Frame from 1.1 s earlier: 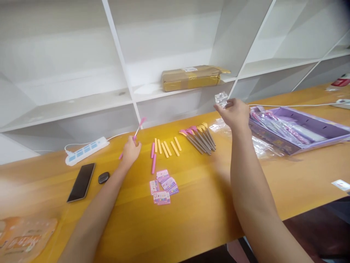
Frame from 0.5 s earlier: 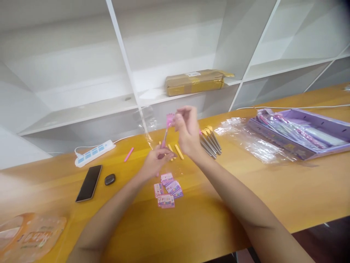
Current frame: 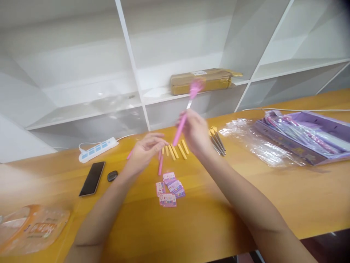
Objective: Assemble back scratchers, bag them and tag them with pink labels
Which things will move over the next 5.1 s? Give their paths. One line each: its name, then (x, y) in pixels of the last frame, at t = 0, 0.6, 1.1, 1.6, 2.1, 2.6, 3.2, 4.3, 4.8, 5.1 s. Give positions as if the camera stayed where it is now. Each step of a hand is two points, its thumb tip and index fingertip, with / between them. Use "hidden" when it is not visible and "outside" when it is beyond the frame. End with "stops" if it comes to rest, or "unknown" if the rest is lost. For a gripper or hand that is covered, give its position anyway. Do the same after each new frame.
pink back scratcher: (185, 114) (172, 153) (170, 143) (175, 134) (174, 134) (172, 138) (158, 140) (139, 137) (131, 131) (135, 130)
clear plastic bag: (126, 121) (90, 122) (105, 128) (111, 132) (120, 132) (124, 133) (131, 129) (122, 131) (125, 127) (131, 128)
left hand: (166, 143)/(167, 146) (121, 126)/(117, 125) (117, 121)/(116, 126) (120, 126)/(124, 124) (131, 131)/(131, 127) (136, 134)/(137, 130) (145, 135)/(143, 134) (158, 142)/(161, 143) (159, 145)/(161, 146) (156, 143)/(158, 143)
right hand: (181, 112)/(178, 120) (175, 156)/(177, 159) (173, 146)/(176, 148) (179, 137)/(178, 138) (180, 137)/(178, 139) (173, 140)/(173, 141) (164, 148)/(165, 136) (171, 150)/(176, 152) (169, 152)/(167, 142) (180, 148)/(167, 148)

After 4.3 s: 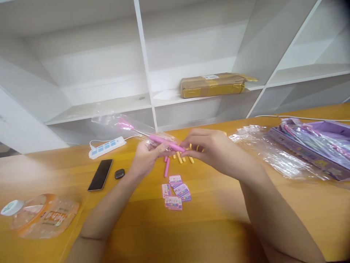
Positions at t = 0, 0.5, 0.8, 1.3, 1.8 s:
pink back scratcher: (151, 137) (143, 130) (147, 130) (155, 132) (156, 132)
clear plastic bag: (136, 129) (138, 126) (144, 127) (150, 128) (154, 127)
left hand: (170, 142)/(172, 143) (170, 145)/(171, 147) (168, 143)/(169, 144) (176, 151)/(177, 156) (178, 154)/(174, 156)
right hand: (182, 151)/(187, 153) (180, 153)/(178, 143) (191, 150)/(178, 148) (179, 150)/(181, 153) (177, 152)/(176, 150)

